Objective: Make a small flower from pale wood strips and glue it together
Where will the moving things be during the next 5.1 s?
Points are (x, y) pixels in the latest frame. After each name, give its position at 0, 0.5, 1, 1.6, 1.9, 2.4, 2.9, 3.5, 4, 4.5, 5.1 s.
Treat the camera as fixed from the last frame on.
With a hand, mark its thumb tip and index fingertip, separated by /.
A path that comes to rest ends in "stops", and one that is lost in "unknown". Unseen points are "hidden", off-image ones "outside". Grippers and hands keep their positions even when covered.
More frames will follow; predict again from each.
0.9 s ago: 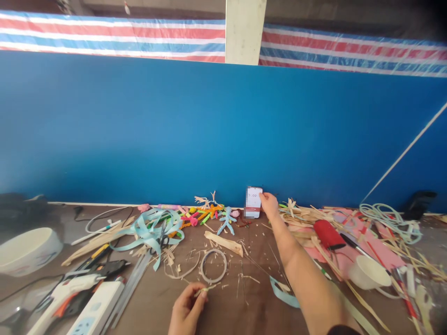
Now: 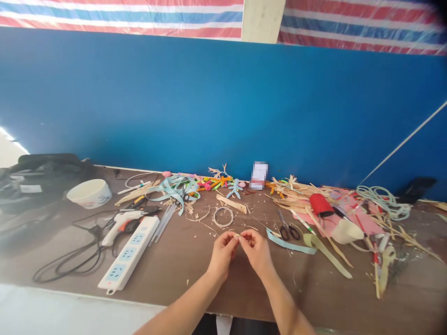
small pale wood-strip flower piece: (237, 236) (242, 247) (244, 246) (245, 243) (246, 247) (245, 247) (245, 245) (244, 246) (243, 245) (242, 247) (242, 249)
left hand: (239, 236)/(237, 239) (243, 249)/(242, 251) (245, 247)/(242, 250) (245, 246)/(247, 247) (245, 249)/(245, 249) (241, 250)/(245, 241) (246, 249)/(247, 246) (239, 250)/(240, 249) (243, 244)/(244, 246) (242, 246)/(241, 243) (239, 252)/(241, 249)
right hand: (240, 237)/(240, 238) (247, 249)/(244, 251) (247, 248)/(245, 247) (247, 246)/(247, 245) (247, 248)/(249, 251) (248, 249)/(251, 249) (245, 250)/(247, 252) (250, 249)/(251, 250) (246, 246)/(243, 244) (248, 246)/(244, 249) (247, 248)/(244, 250)

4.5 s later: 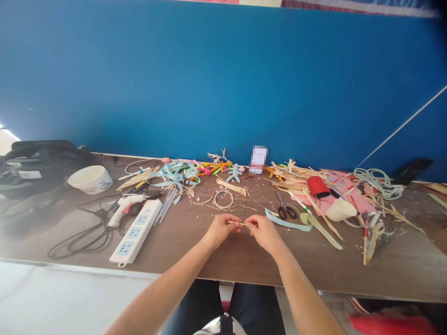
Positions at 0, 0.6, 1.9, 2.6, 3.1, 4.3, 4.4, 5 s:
left hand: (242, 223)/(241, 221) (239, 229)/(241, 227) (243, 218)/(242, 224) (244, 226)/(243, 232) (239, 225)/(244, 227) (245, 230)/(245, 236) stops
right hand: (248, 223)/(244, 226) (247, 226)/(243, 228) (245, 220)/(241, 215) (245, 225)/(243, 227) (245, 224)/(245, 226) (243, 224)/(246, 228) (244, 224)/(246, 228) (244, 222)/(242, 221)

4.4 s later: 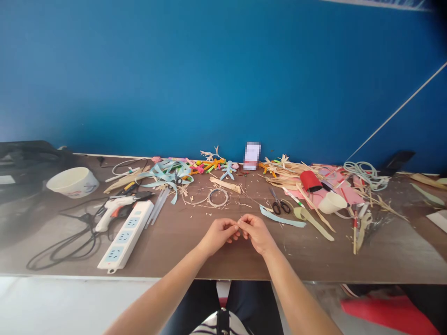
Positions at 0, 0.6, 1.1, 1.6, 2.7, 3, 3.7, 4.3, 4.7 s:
small pale wood-strip flower piece: (238, 224) (237, 220) (235, 220) (235, 221) (217, 211) (220, 209) (223, 209) (217, 203) (217, 203)
left hand: (239, 226)/(240, 231) (239, 223)/(240, 230) (237, 223)/(237, 231) (238, 224)/(238, 229) (215, 214)/(217, 214) (217, 209)/(219, 210) (217, 211)/(217, 213) (213, 206)/(217, 197) (215, 203)/(216, 191)
right hand: (238, 222)/(240, 225) (238, 220)/(236, 219) (235, 219)/(234, 220) (236, 220)/(237, 222) (236, 223)/(234, 220) (234, 223)/(231, 216) (251, 208)/(251, 205) (235, 193)/(239, 188) (238, 187)/(237, 185)

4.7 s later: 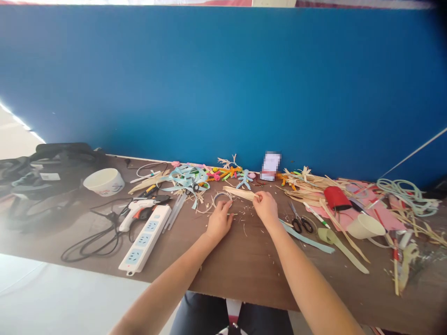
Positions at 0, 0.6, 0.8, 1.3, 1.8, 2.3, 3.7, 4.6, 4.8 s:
wide pale wood strip: (240, 194) (259, 211) (255, 214) (257, 218) (259, 216) (253, 207) (242, 214) (242, 241) (242, 245)
black-handled scissors: (299, 221) (299, 221) (299, 221) (299, 221) (299, 221) (299, 221) (306, 256) (265, 262) (265, 269)
left hand: (231, 214)/(233, 201) (257, 212)/(258, 215) (251, 209)/(251, 215) (250, 206)/(249, 213) (251, 202)/(253, 208) (262, 217)/(259, 216) (254, 213)/(250, 214) (257, 233)/(252, 242) (258, 239)/(252, 247)
right hand: (256, 198)/(255, 196) (257, 227)/(256, 221) (250, 226)/(252, 227) (261, 223)/(263, 228) (263, 213)/(261, 217) (262, 220)/(262, 223) (307, 260)/(301, 263) (261, 268)/(263, 270) (260, 277)/(264, 280)

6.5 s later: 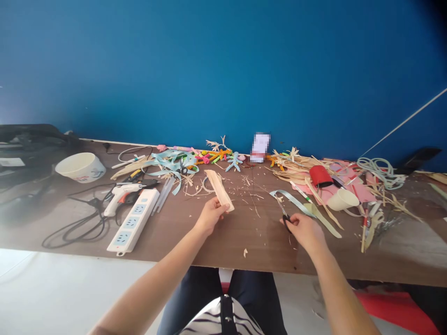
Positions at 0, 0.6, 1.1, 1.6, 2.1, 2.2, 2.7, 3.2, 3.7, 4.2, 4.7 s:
wide pale wood strip: (219, 190) (232, 189) (243, 188) (243, 189) (246, 188) (245, 189) (249, 190) (243, 198) (242, 200) (245, 208) (243, 214)
black-handled scissors: (286, 216) (292, 223) stops
left hand: (231, 205)/(229, 202) (241, 204)/(239, 202) (244, 208)/(242, 207) (240, 201)/(236, 205) (243, 202)/(239, 205) (241, 199)/(239, 204) (244, 200)/(242, 204) (248, 198)/(245, 199) (237, 189)/(236, 195) (251, 197)/(249, 195) (238, 185)/(236, 179)
right hand: (281, 219)/(290, 226) (289, 215)/(292, 218) (244, 208)/(247, 212) (246, 204)/(248, 209) (243, 203)/(243, 206) (241, 203)/(242, 207) (252, 194)/(253, 199) (249, 201)/(249, 205) (248, 203)/(249, 208) (251, 210)/(252, 215) (247, 217)/(249, 221)

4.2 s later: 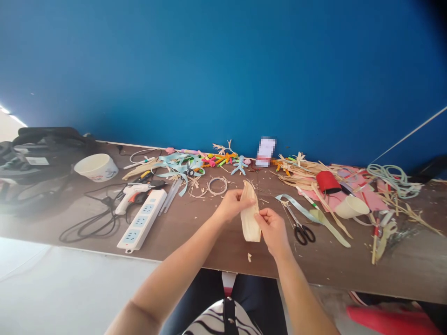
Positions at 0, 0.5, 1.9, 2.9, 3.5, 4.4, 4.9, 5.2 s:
wide pale wood strip: (250, 212) (248, 218) (244, 222) (244, 251) (228, 273) (252, 245) (250, 228) (247, 221)
black-handled scissors: (300, 228) (300, 228) (305, 238) (283, 267) (284, 287) (305, 231) (305, 235) (305, 235)
left hand: (256, 201)/(254, 199) (244, 189)/(241, 183) (254, 211)/(250, 214) (262, 242)/(260, 247) (253, 273)/(250, 273) (257, 221)/(257, 226) (251, 207)/(250, 211) (244, 201)/(244, 206)
right hand: (256, 214)/(257, 219) (252, 220)/(254, 225) (303, 243)/(303, 242) (278, 278)/(292, 278) (283, 302)/(294, 297) (305, 234)/(316, 238) (256, 222)/(257, 219) (255, 210)/(253, 219)

